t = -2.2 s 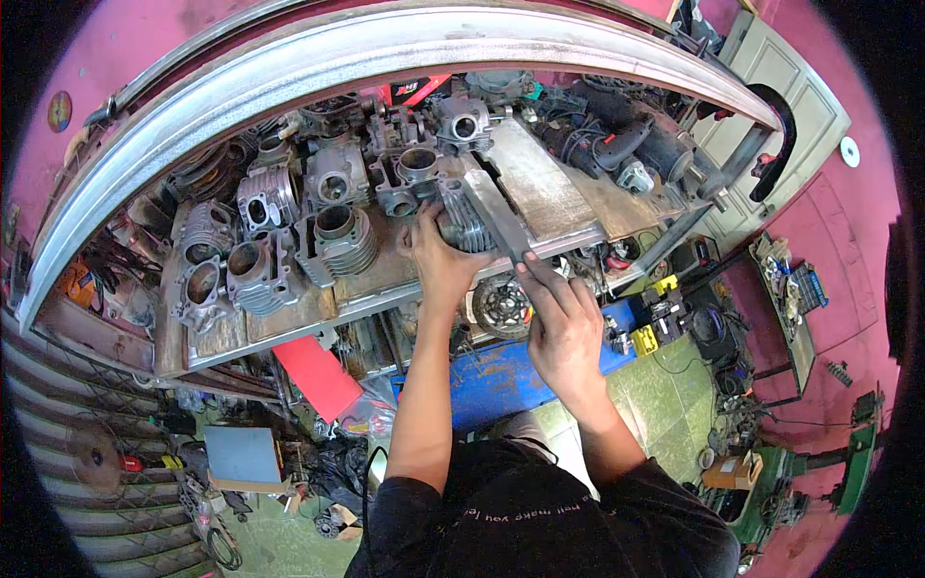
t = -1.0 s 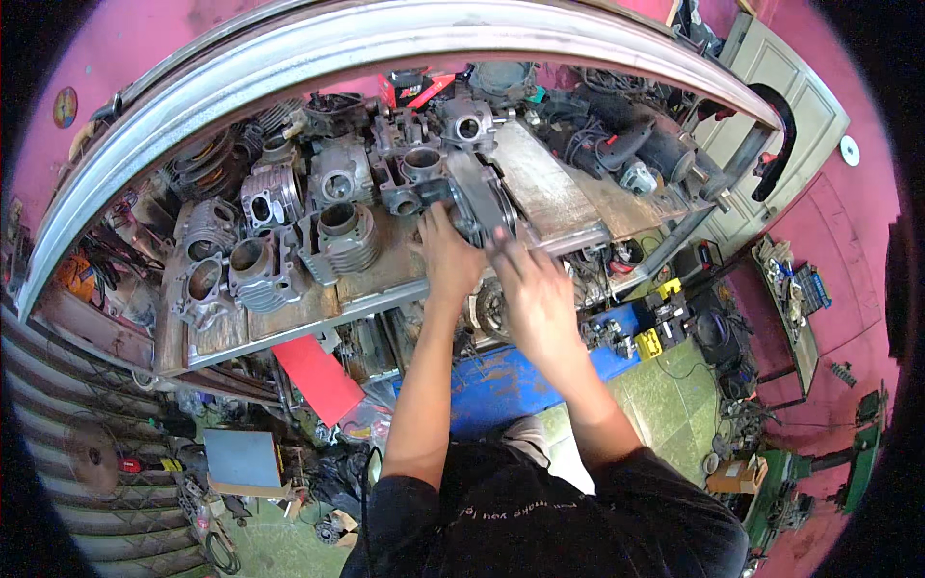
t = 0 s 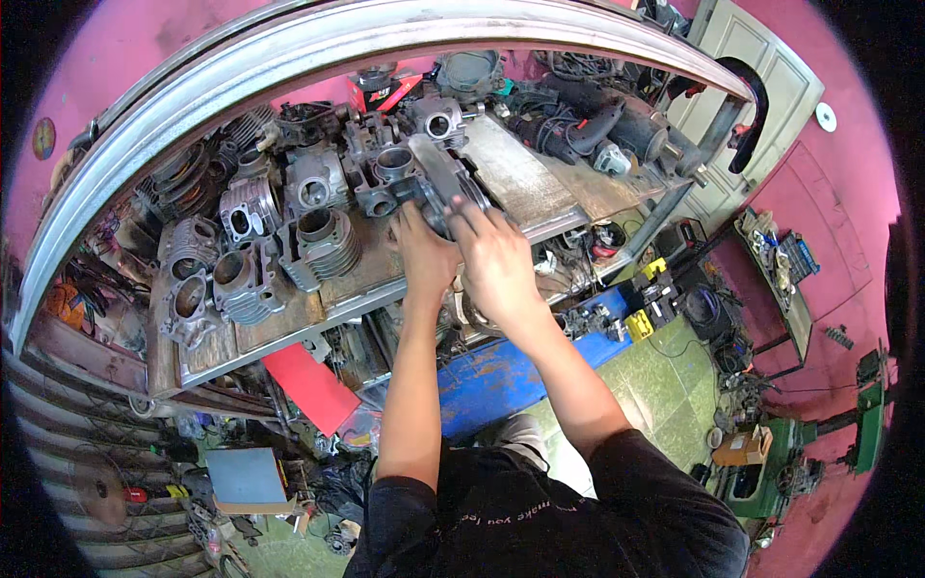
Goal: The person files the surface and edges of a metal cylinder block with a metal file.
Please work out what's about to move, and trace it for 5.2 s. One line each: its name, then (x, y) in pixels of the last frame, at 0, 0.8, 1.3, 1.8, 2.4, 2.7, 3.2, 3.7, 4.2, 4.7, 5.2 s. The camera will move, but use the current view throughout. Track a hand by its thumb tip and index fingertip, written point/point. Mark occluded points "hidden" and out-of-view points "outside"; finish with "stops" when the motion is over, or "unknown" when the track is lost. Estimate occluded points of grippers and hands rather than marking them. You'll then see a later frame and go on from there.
long flat wire brush (file-like tool): (451, 191) (460, 205) (506, 219) (479, 194) (483, 204) (489, 197) (486, 226) (493, 234) (592, 256) (588, 262) (598, 267)
finned metal cylinder block: (434, 207) (439, 209) (448, 207) (447, 208) (446, 209) (447, 204) (442, 210) (440, 208) (454, 209) (449, 200) (473, 198)
left hand: (466, 229)/(412, 201) (462, 238)/(414, 202) (478, 239)/(420, 201) (479, 241)/(421, 201) (476, 241)/(418, 202) (480, 239)/(420, 198) (469, 242)/(417, 200) (471, 242)/(417, 201) (457, 251)/(418, 194) (447, 242)/(417, 187) (486, 230)/(431, 184)
right hand: (475, 255)/(455, 215) (491, 275)/(465, 234) (544, 289)/(521, 247) (515, 255)/(491, 221) (520, 270)/(498, 237) (523, 259)/(502, 222) (511, 302)/(491, 256) (531, 303)/(510, 265) (612, 329)/(607, 286) (609, 333)/(602, 290) (619, 337)/(614, 295)

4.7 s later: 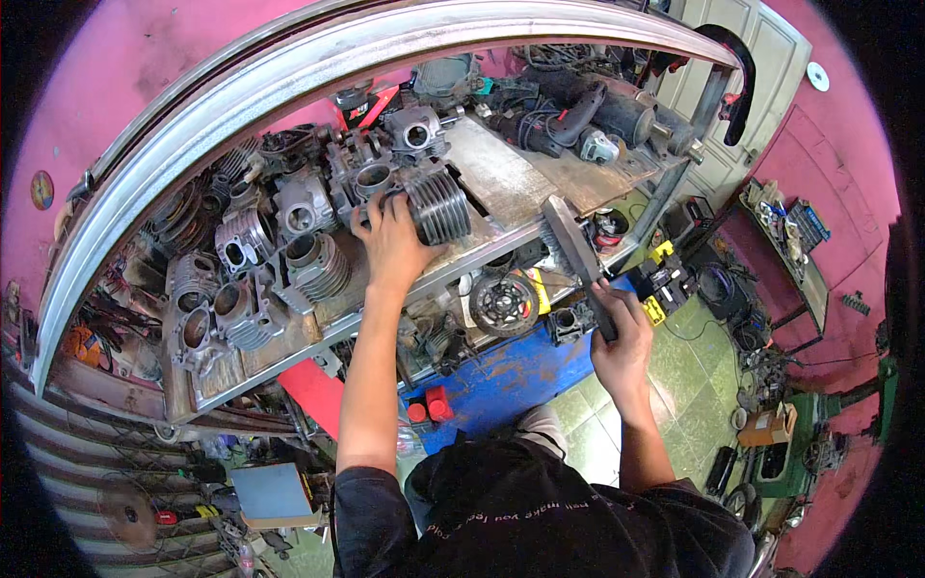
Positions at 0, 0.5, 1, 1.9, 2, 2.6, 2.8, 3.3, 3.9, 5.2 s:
long flat wire brush (file-like tool): (580, 257) (590, 262) (568, 260) (489, 247) (492, 253) (496, 253) (515, 232) (488, 221) (487, 203) (515, 238)
finned metal cylinder block: (437, 207) (458, 204) (456, 211) (439, 223) stops
left hand: (440, 249)/(403, 198) (474, 234)/(415, 193) (467, 223)/(406, 192) (475, 255)/(400, 208) (474, 256)/(400, 209) (461, 263)/(395, 216) (466, 257)/(402, 212) (464, 263)/(396, 215) (464, 260)/(394, 215) (465, 258)/(403, 216)
right hand: (608, 329)/(596, 286) (618, 332)/(608, 290) (604, 333)/(590, 289) (527, 304)/(505, 270) (530, 311)/(509, 277) (541, 320)/(517, 282) (556, 303)/(532, 263) (528, 284)/(507, 247) (529, 269)/(501, 230) (563, 299)/(545, 257)

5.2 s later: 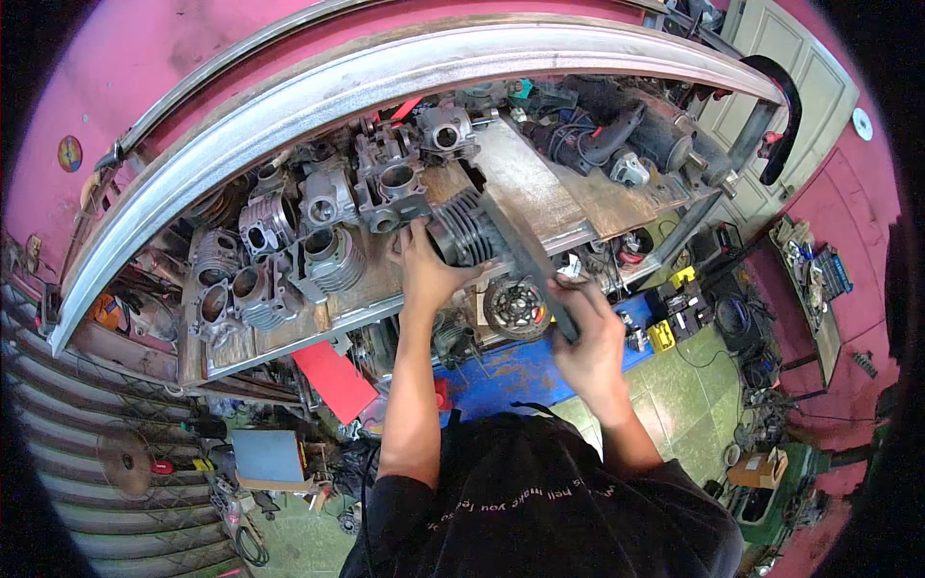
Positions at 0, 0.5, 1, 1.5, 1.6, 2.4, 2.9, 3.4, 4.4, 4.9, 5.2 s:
long flat wire brush (file-like tool): (528, 260) (577, 264) (550, 253) (493, 240) (468, 230) (449, 192) (450, 207) (505, 237) (464, 175) (458, 174) (492, 236)
finned metal cylinder block: (462, 231) (464, 224) (451, 224) (445, 227) (439, 232) (447, 227) (440, 229) (448, 224) (454, 221) (454, 221) (447, 227)
left hand: (481, 265)/(425, 218) (478, 244)/(430, 214) (450, 221)/(411, 209) (469, 263)/(408, 206) (464, 263)/(408, 209) (461, 253)/(414, 208) (464, 249)/(421, 209) (465, 260)/(413, 210) stops
right hand: (565, 326)/(553, 284) (598, 343)/(596, 300) (581, 329)/(575, 290) (550, 297)/(527, 259) (527, 281)/(498, 248) (470, 232)/(452, 207) (472, 254)/(463, 236) (541, 283)/(517, 249) (498, 209)/(477, 188) (497, 212)/(469, 191) (541, 295)/(515, 255)

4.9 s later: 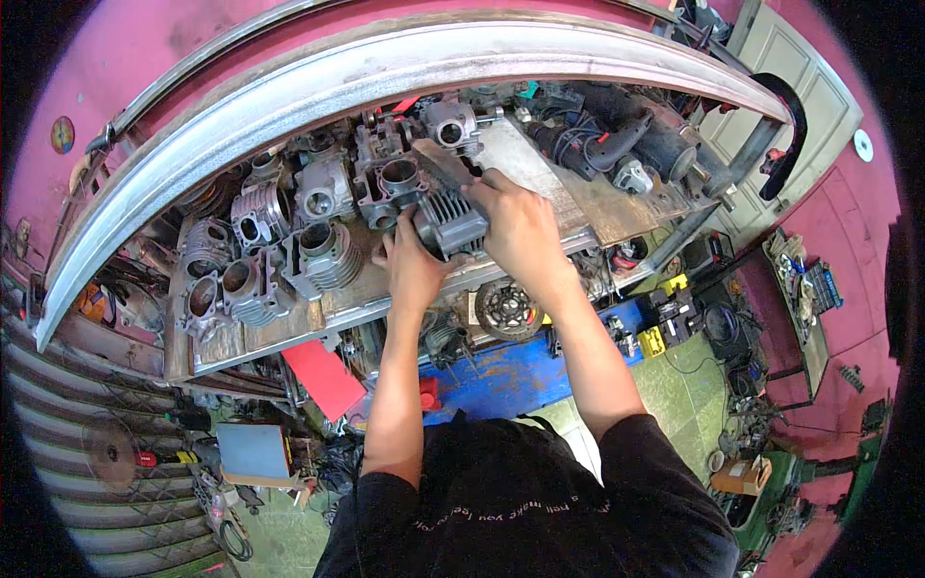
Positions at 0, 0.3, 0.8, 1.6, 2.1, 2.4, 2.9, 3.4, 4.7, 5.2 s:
long flat wire brush (file-like tool): (458, 176) (492, 241) (593, 267) (550, 257) (497, 237) (514, 246) (512, 241) (517, 244) (567, 250) (542, 217)
left hand: (465, 260)/(410, 210) (462, 265)/(406, 211) (456, 277)/(442, 224) (461, 252)/(413, 191) (474, 258)/(416, 199) (481, 260)/(423, 198) (480, 258)/(427, 196) (484, 261)/(431, 199) (478, 259)/(423, 202) (473, 268)/(426, 202)
right hand: (497, 217)/(469, 193) (541, 303)/(516, 262) (619, 334)/(612, 292) (592, 320)/(581, 284) (535, 312)/(516, 277) (549, 314)/(532, 283) (550, 308)/(531, 283) (552, 311)/(539, 291) (587, 314)/(586, 275) (555, 251)/(558, 229)

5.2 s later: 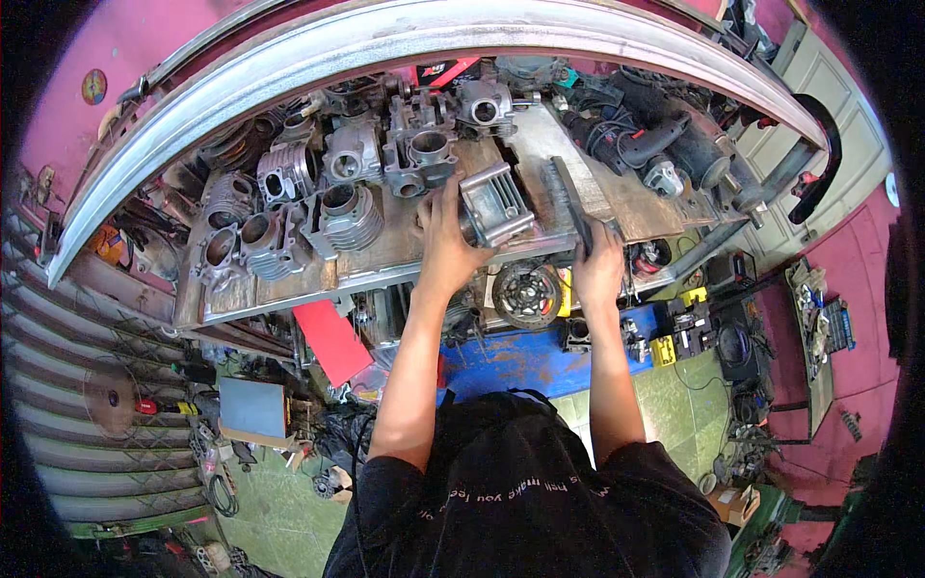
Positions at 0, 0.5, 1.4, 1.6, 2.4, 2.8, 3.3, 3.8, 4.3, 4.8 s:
long flat wire brush (file-like tool): (574, 205) (560, 185) (573, 206) stops
finned metal cylinder block: (494, 205) (489, 202) (519, 226) (520, 229) (487, 214) (488, 212) (472, 216) (476, 213) (461, 215) (461, 212)
left hand: (497, 246)/(459, 172) (487, 242)/(447, 184) (475, 223)/(520, 185) (474, 217)/(519, 181) (506, 262)/(452, 207) (492, 257)/(445, 200) (474, 261)/(424, 201) (470, 257)/(426, 200) (448, 258)/(428, 213) (453, 252)/(449, 235)
right hand: (582, 242)/(588, 220) (542, 229)/(554, 182) (512, 260)/(552, 206) (501, 258)/(557, 212) (500, 269)/(525, 226) (510, 250)/(529, 188) (495, 245)/(500, 196) (494, 248)/(504, 200) (478, 251)/(487, 205) (474, 254)/(484, 209)

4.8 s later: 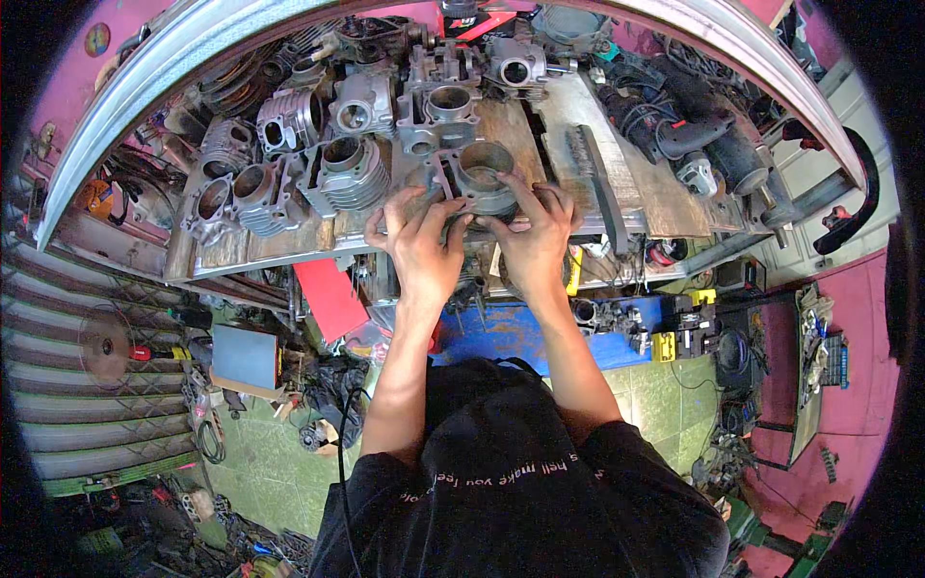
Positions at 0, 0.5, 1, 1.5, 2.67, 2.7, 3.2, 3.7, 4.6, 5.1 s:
finned metal cylinder block: (476, 178) (449, 173) (440, 165) (434, 166) (434, 166) (434, 166) (434, 166) (434, 166) hidden hidden
dark metal cylinder block: (584, 315) (584, 315) (584, 315) (584, 315) (584, 315) (584, 315) (584, 315) (584, 315) (583, 313) (576, 347)
left hand: (463, 221)/(460, 202) (429, 213)/(429, 197) (415, 207)/(408, 181) (421, 218)/(408, 179) (445, 421)/(441, 396) (450, 424)/(445, 400) (486, 455)/(478, 430) (536, 410)/(529, 381) (564, 348)/(566, 320) (558, 374)/(557, 360)
right hand: (486, 225)/(502, 178) (458, 219)/(471, 171) (448, 203)/(457, 158) (462, 210)/(471, 166) (532, 447)/(535, 435) (536, 449)/(539, 436) (553, 463)/(555, 452) (576, 427)/(582, 405) (577, 338)/(574, 322) (576, 372)/(571, 357)

